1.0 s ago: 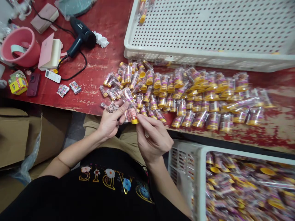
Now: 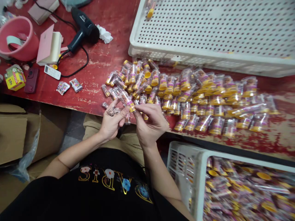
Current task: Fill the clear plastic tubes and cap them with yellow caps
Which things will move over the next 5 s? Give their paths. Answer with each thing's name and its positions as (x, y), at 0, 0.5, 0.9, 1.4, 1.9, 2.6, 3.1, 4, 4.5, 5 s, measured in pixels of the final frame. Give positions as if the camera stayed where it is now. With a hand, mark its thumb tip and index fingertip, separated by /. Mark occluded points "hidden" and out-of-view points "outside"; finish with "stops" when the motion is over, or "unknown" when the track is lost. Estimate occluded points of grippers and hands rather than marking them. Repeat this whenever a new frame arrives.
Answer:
stack of printed labels: (113, 110) (98, 100) (100, 98) (112, 80) (118, 105) (116, 102) (114, 99) (120, 109) (118, 111) (112, 107)
clear tube with yellow cap: (151, 10) (151, 10) (157, 24) (167, 49) (158, 101) (147, 110) (154, 116) (137, 108) (134, 108) (126, 103)
left hand: (134, 108)/(124, 95) (106, 94)/(106, 89) (109, 87)/(107, 90) (125, 70)/(119, 79) (124, 88)/(132, 99) (136, 100)/(129, 101) (132, 95)/(121, 103) (142, 110)/(133, 92) (139, 112)/(132, 93) (128, 105)/(123, 92)
right hand: (136, 111)/(135, 110) (141, 49)/(139, 47) unknown

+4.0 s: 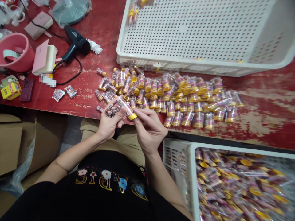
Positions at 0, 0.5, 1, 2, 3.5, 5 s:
stack of printed labels: (112, 110) (111, 111) (106, 108) (93, 91) (113, 112) (102, 96)
clear tube with yellow cap: (126, 108) (123, 108) (116, 104) hidden hidden hidden
clear tube with yellow cap: (136, 16) (136, 16) (136, 16) hidden (138, 113) (142, 103)
left hand: (129, 108)/(122, 94) (128, 111)/(121, 96) (119, 105)/(114, 96) (103, 85)/(101, 89) (122, 101)/(121, 105) (113, 93)/(108, 89)
right hand: (135, 118)/(136, 110) (131, 115)/(132, 112) (125, 110)/(124, 105) (128, 13)/(130, 10) (138, 115)/(143, 104) (136, 105)/(141, 93)

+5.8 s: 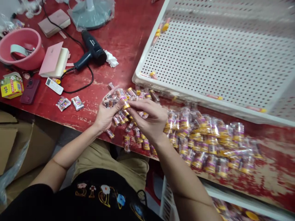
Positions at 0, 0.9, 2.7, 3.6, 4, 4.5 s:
stack of printed labels: (110, 101) (115, 110) (173, 161) (178, 164) (202, 173) (228, 191)
clear tube with yellow cap: (124, 100) (129, 107) hidden hidden hidden hidden
clear tube with yellow cap: hidden hidden (181, 153) (227, 180) outside outside
left hand: (127, 100)/(118, 86) (136, 113)/(126, 93) (197, 167)/(178, 154) (219, 172)/(193, 158) (261, 186)/(223, 168) outside/(241, 201)
right hand: (128, 109)/(126, 104) (135, 117)/(133, 114) (179, 151)/(180, 150) (251, 190)/(220, 168) outside outside

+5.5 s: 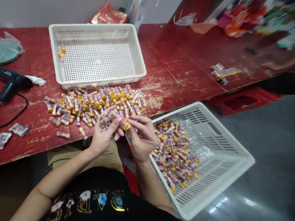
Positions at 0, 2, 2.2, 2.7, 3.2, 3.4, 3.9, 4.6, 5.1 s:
stack of printed labels: (106, 120) (84, 109) (90, 112) (92, 116) (76, 123) (77, 123) (79, 122) (80, 125) (81, 127)
clear tube with yellow cap: hidden hidden (102, 113) (112, 116) (105, 124) (101, 128) stops
left hand: (121, 120)/(116, 106) (85, 102)/(91, 100) (96, 105)/(98, 105) (118, 103)/(115, 107) (84, 115)/(82, 123) (86, 115)/(84, 123) (92, 119)/(89, 117) (89, 117)/(89, 115) (86, 119)/(88, 117)

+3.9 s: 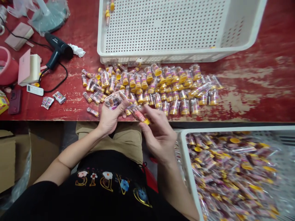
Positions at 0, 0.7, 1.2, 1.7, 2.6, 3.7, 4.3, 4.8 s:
stack of printed labels: (114, 101) (113, 103) (113, 107) (113, 107) (110, 109) (114, 111) (119, 108) (132, 105)
clear tube with yellow cap: (138, 114) (138, 113) (137, 115) (135, 116) (141, 125) (138, 116) (144, 117) (150, 107)
left hand: (132, 100)/(126, 97) (127, 96)/(126, 95) (121, 99)/(123, 96) (121, 101)/(125, 99) (119, 102)/(119, 102) (123, 105)/(121, 106) (136, 109)/(127, 104) (147, 105)/(143, 99)
right hand: (140, 124)/(145, 106) (141, 125)/(147, 118) (141, 126)/(145, 118) (136, 127)/(143, 119) (141, 110)/(138, 114) (153, 117)/(154, 117) (141, 122)/(147, 115) (152, 112)/(153, 104)

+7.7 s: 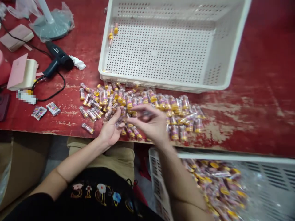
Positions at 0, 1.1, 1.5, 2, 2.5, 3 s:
stack of printed labels: (113, 114) (113, 131) (113, 133) (113, 131) (120, 140) (122, 142)
clear tube with yellow cap: (144, 115) (132, 139) (134, 143) (133, 141) (137, 139) (137, 140)
left hand: (123, 107)/(122, 108) (121, 123)/(115, 130) (123, 124)/(118, 130) (131, 132)/(124, 129) (138, 143)/(131, 141) (140, 147)/(133, 139)
right hand: (131, 114)/(136, 110) (129, 136)/(127, 133) (131, 146)/(134, 139) (136, 154)/(143, 144) (142, 149)/(145, 144) (142, 148)/(146, 147)

